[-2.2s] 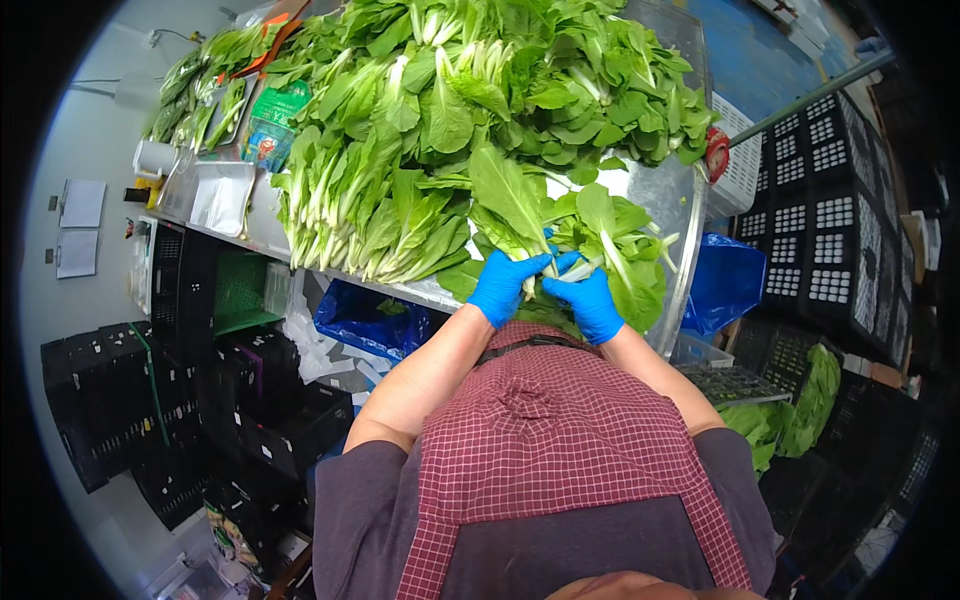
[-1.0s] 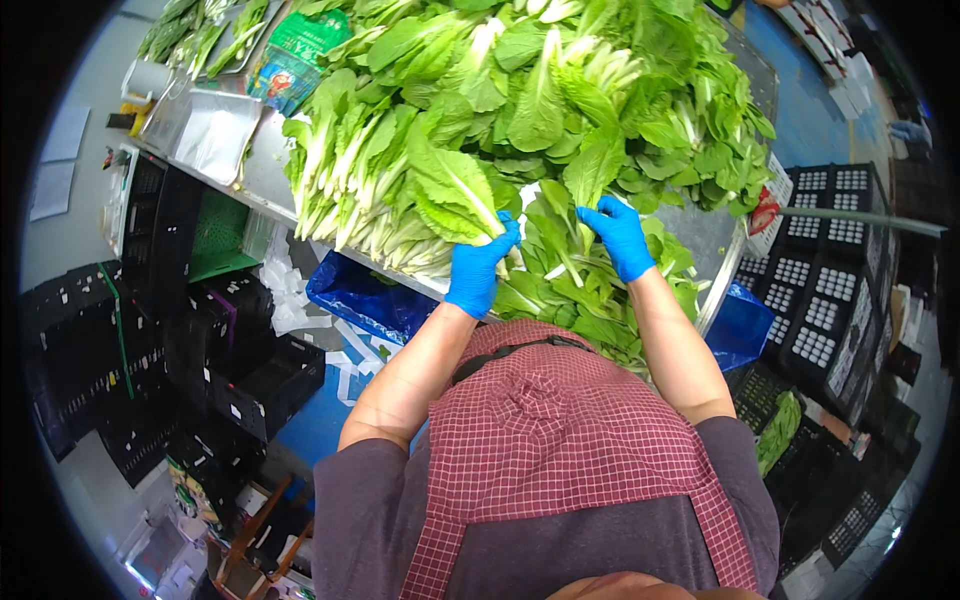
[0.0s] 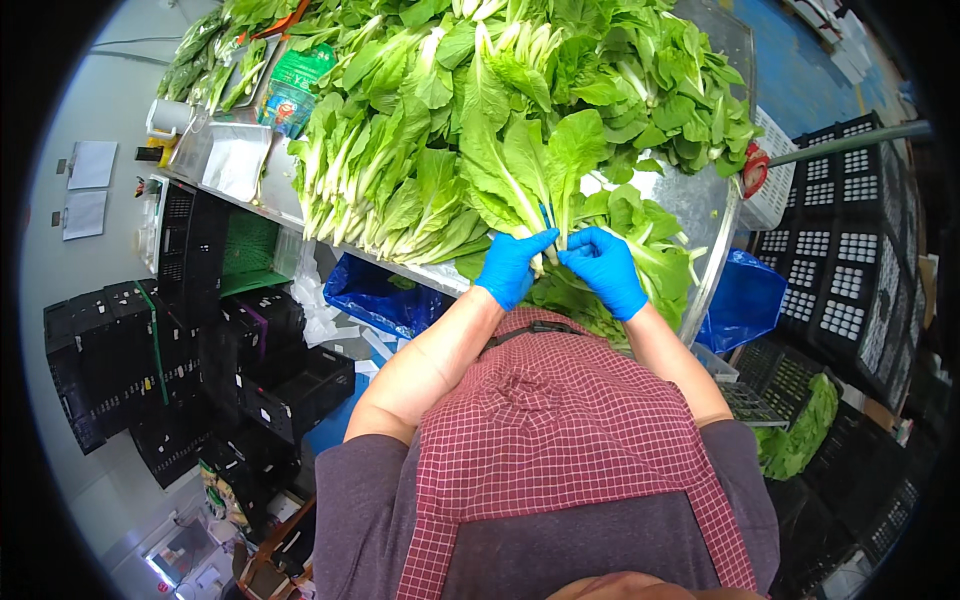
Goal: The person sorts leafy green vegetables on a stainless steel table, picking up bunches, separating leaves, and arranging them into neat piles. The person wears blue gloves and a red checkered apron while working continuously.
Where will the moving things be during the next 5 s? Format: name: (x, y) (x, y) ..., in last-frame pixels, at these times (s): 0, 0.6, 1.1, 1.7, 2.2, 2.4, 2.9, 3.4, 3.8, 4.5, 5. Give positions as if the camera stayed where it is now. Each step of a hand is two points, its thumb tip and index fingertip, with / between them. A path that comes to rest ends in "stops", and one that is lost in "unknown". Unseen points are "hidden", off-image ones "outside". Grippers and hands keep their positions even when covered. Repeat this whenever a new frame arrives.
bunch of bok choy: (525, 180) (482, 184) (319, 148) (311, 151) (311, 151) (311, 151) (311, 151) (311, 151) (311, 151) (311, 151) hidden
bunch of bok choy: (483, 87) (483, 87) (483, 87) (486, 121) (546, 193) (526, 199) (440, 201) (467, 205) (497, 208) (499, 195) (480, 193)
left hand: (546, 227)/(547, 236) (529, 227)/(539, 223) (344, 188)/(311, 171) (476, 192)/(494, 185) (546, 247)/(548, 224) (540, 245)/(543, 222) (480, 212)/(481, 200) (511, 215)/(522, 208) (536, 226)/(539, 209) (526, 219)/(536, 199) (511, 212)/(516, 199)
right hand: (565, 253)/(567, 243) (571, 260)/(571, 255) (548, 199)/(550, 168) (499, 110)/(494, 93) (554, 262)/(559, 246) (565, 256)/(567, 251) (513, 145)/(500, 118) (548, 198)/(558, 190) (552, 262)/(563, 254) (547, 242)/(551, 232) (549, 35)/(538, 32)

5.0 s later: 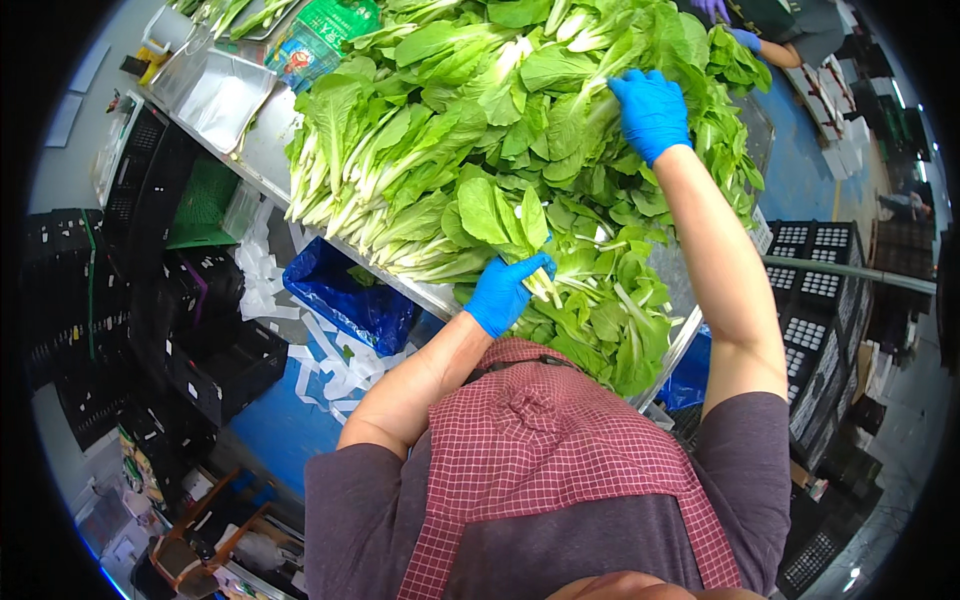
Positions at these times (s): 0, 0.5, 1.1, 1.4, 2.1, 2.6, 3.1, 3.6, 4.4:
bunch of bok choy: (506, 228) (500, 231) (476, 248) (478, 242) (542, 247) (526, 244) (492, 233) (492, 236) (503, 249)
left hand: (537, 258)/(540, 243) (537, 260)/(539, 244) (510, 274)/(511, 264) (518, 268)/(518, 254) (568, 285)/(566, 259) (555, 281)/(555, 258) (519, 265)/(515, 240) (517, 266)/(515, 244) (537, 275)/(535, 266)
right hand: (629, 96)/(619, 87) (639, 249)/(638, 247) (592, 229)/(600, 223) (591, 222)/(592, 213) (585, 294)/(595, 271) (569, 323)/(575, 314) (603, 258)/(607, 245) (641, 297)/(638, 278) (590, 336)/(592, 325)

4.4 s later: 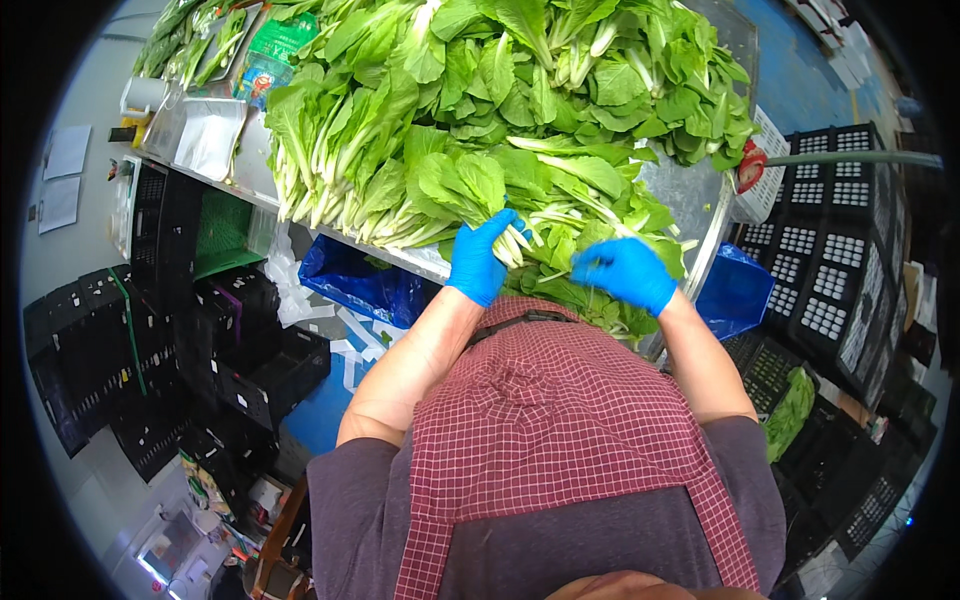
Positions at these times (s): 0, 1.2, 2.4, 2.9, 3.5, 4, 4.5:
bunch of bok choy: (468, 195) (511, 191) (455, 187) (453, 187) (503, 183) (465, 170) (303, 109)
left hand: (508, 215)/(507, 207) (542, 228)/(534, 201) (498, 214)/(492, 198) (494, 212)/(492, 195) (532, 230)/(534, 213) (530, 210)/(524, 190) (330, 138)/(294, 116)
right hand: (581, 273)/(585, 261) (549, 259)/(560, 257) (594, 210)/(598, 196) (613, 223)/(607, 215) (549, 269)/(558, 260) (579, 236)/(577, 239) (575, 188)/(575, 184)

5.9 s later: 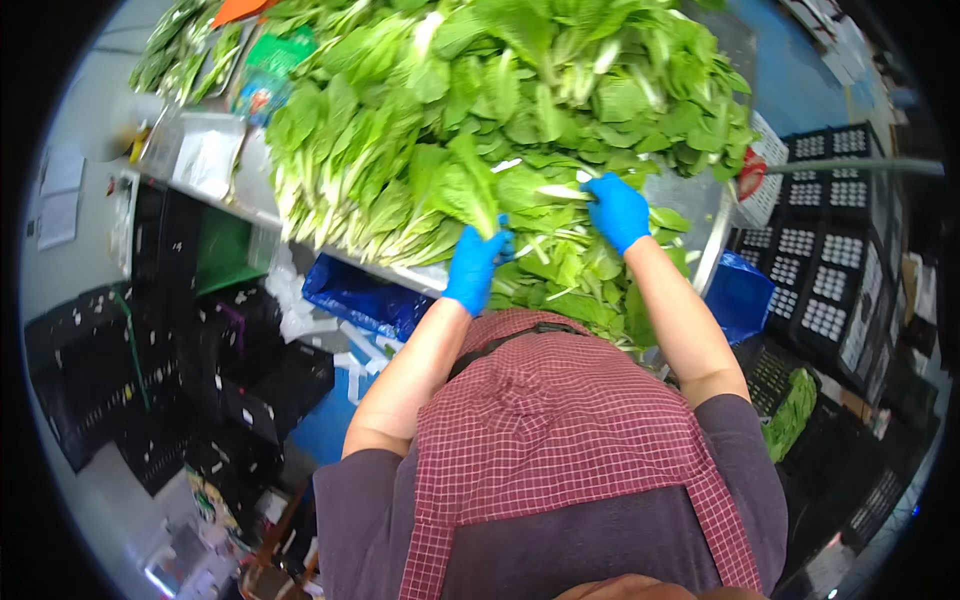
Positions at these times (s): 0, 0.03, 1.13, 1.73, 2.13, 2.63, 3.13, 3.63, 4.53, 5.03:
bunch of bok choy: (463, 192) (461, 184) (549, 206) (486, 220) (481, 213) (507, 213) (492, 171) (316, 126) hidden hidden
bunch of bok choy: hidden hidden hidden hidden hidden hidden hidden hidden (612, 33) (562, 160)
left hand: (509, 232)/(506, 225) (508, 229)/(504, 222) (537, 247)/(544, 242) (518, 262)/(520, 248) (524, 255)/(525, 244) (552, 254)/(552, 247) (532, 223)/(536, 213) (328, 167)/(304, 154) (456, 174)/(453, 151) (565, 219)/(560, 219)
right hand: (591, 200)/(583, 190) (595, 203)/(587, 193) (545, 237)/(559, 188) (605, 210)/(602, 202) (603, 211)/(605, 204) (591, 257)/(586, 253) (598, 262)/(591, 263) (599, 185)/(599, 166) (585, 88)/(586, 100) (550, 244)/(567, 244)

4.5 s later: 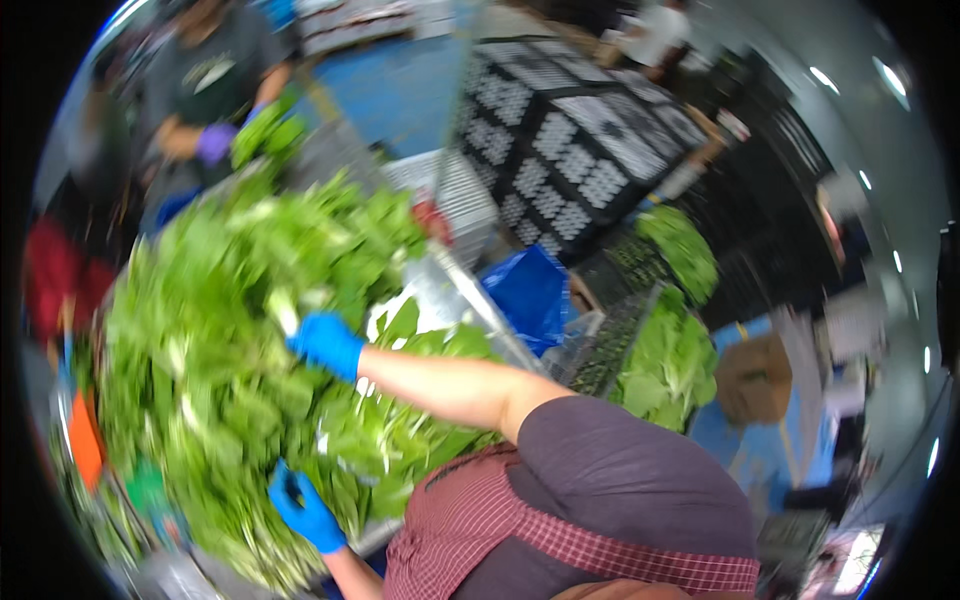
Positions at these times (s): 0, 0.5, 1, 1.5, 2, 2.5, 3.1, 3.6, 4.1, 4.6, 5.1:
bunch of bok choy: (267, 288) (332, 401) (347, 393) (348, 422) (313, 461) (320, 448) (328, 433) (334, 445) (340, 441) (341, 442) (342, 432)
large bok choy leaves: hidden hidden hidden hidden hidden hidden hidden hidden hidden (453, 389) (419, 370)
left hand: (298, 476)/(282, 465) (377, 425)/(377, 426) (397, 421)/(387, 441) (402, 434)/(394, 420) (360, 450)/(346, 438) (370, 439)/(354, 425) (376, 443)/(369, 424) (379, 447)/(370, 431) (386, 446)/(375, 429) (381, 442)/(376, 426) (379, 435)/(376, 422)
right hand: (293, 342)/(303, 346) (387, 448)/(397, 435) (411, 419)/(409, 425) (417, 443)/(413, 434) (299, 365)/(306, 343) (373, 399)/(377, 383) (401, 449)/(397, 436) (396, 459)/(394, 443) (407, 455)/(406, 443) (414, 437)/(417, 432) (433, 432)/(431, 420)

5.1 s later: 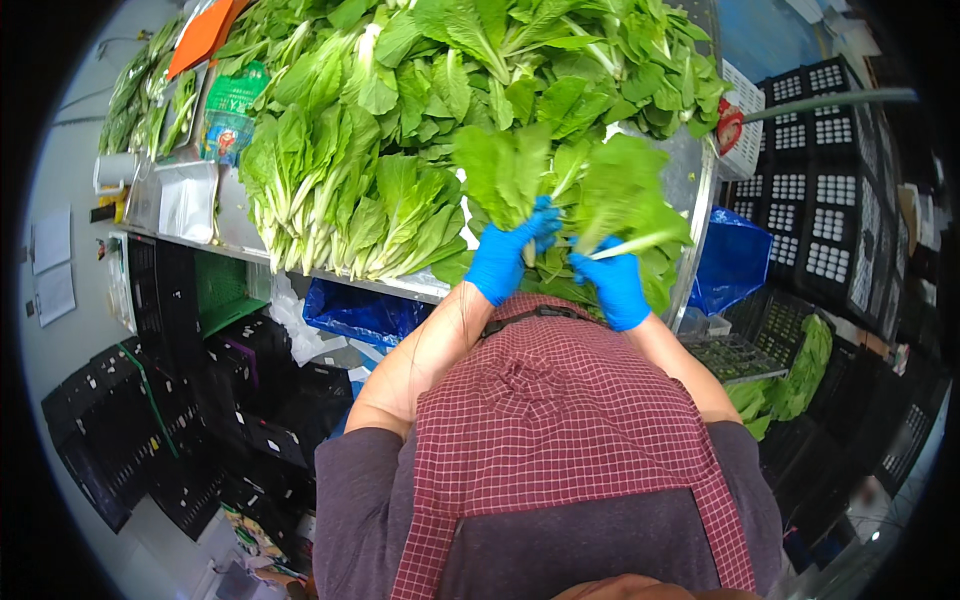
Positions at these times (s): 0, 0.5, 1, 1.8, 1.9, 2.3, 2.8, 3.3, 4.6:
bunch of bok choy: (501, 180) (474, 145) (427, 196) (486, 181) (494, 178) (452, 180) (441, 190) (472, 189) (307, 157)
large bok choy leaves: (624, 201) (723, 417) (743, 408) (743, 408) (743, 408) (743, 408) hidden hidden hidden
left hand: (535, 214)/(539, 201) (512, 171)/(517, 166) (474, 218)/(480, 214) (515, 226)/(505, 214) (521, 223)/(509, 212) (514, 211)/(502, 202) (515, 221)/(507, 207) (509, 230)/(513, 211) (316, 193)/(289, 170)
right hand: (578, 259)/(585, 249) (735, 395)/(727, 389) (521, 136)/(524, 142) (513, 245)/(523, 219) (519, 243)/(525, 218) (539, 229)/(539, 204) (541, 238)/(546, 217) (530, 252)/(533, 227) (515, 149)/(521, 141)

